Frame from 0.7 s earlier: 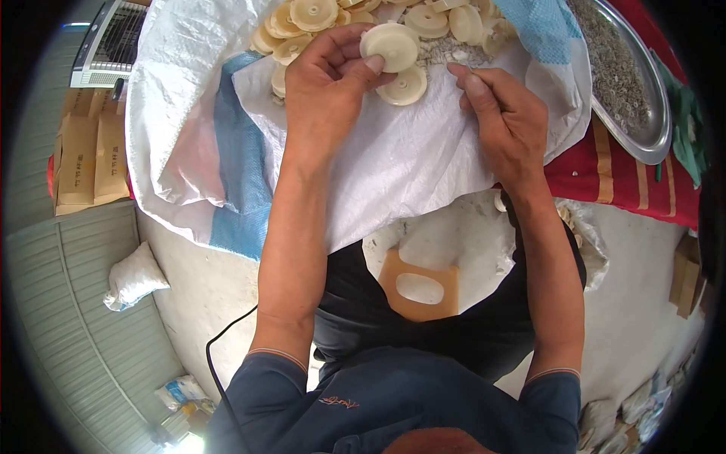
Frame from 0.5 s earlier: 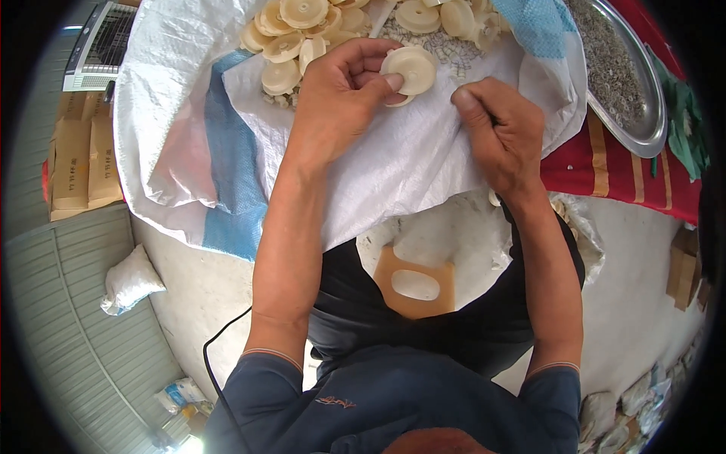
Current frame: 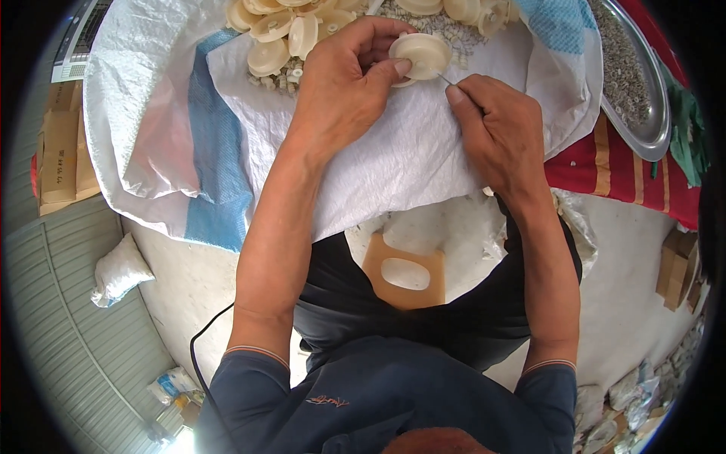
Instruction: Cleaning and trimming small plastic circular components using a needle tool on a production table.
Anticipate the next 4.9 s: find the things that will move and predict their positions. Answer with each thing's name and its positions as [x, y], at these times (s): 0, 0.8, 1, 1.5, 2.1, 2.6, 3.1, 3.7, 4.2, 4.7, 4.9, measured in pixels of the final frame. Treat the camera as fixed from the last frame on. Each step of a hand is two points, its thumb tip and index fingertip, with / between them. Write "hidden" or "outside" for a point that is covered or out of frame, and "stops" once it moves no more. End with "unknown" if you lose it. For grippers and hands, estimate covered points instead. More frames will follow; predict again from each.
cream plastic disc: [420, 56] [426, 55] [426, 56] [426, 56] [426, 56] [426, 57] [434, 51] [429, 53] outside [620, 274] hidden
left hand: [404, 66]/[411, 37] [405, 63]/[417, 34] [408, 62]/[418, 35] [407, 64]/[417, 34] [407, 64]/[417, 35] [407, 66]/[419, 37] [419, 58]/[421, 24] [417, 56]/[414, 24] outside [607, 277]/[632, 263] [618, 246]/[643, 239]
right hand: [456, 94]/[464, 104] [453, 89]/[459, 98] [455, 90]/[459, 98] [454, 89]/[460, 98] [453, 90]/[461, 98] [454, 90]/[461, 100] [448, 80]/[460, 89] [442, 90]/[458, 98] [462, 60]/[465, 76] [446, 91]/[446, 83] [421, 80]/[428, 75]

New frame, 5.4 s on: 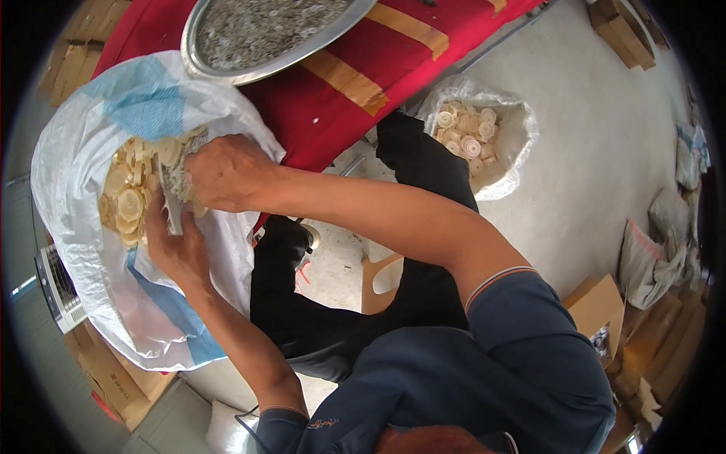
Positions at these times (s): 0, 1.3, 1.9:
left hand: [180, 210]/[159, 190] [195, 212]/[183, 193] [196, 210]/[184, 193]
right hand: [203, 191]/[209, 185] [210, 199]/[221, 193] [213, 198]/[224, 190]

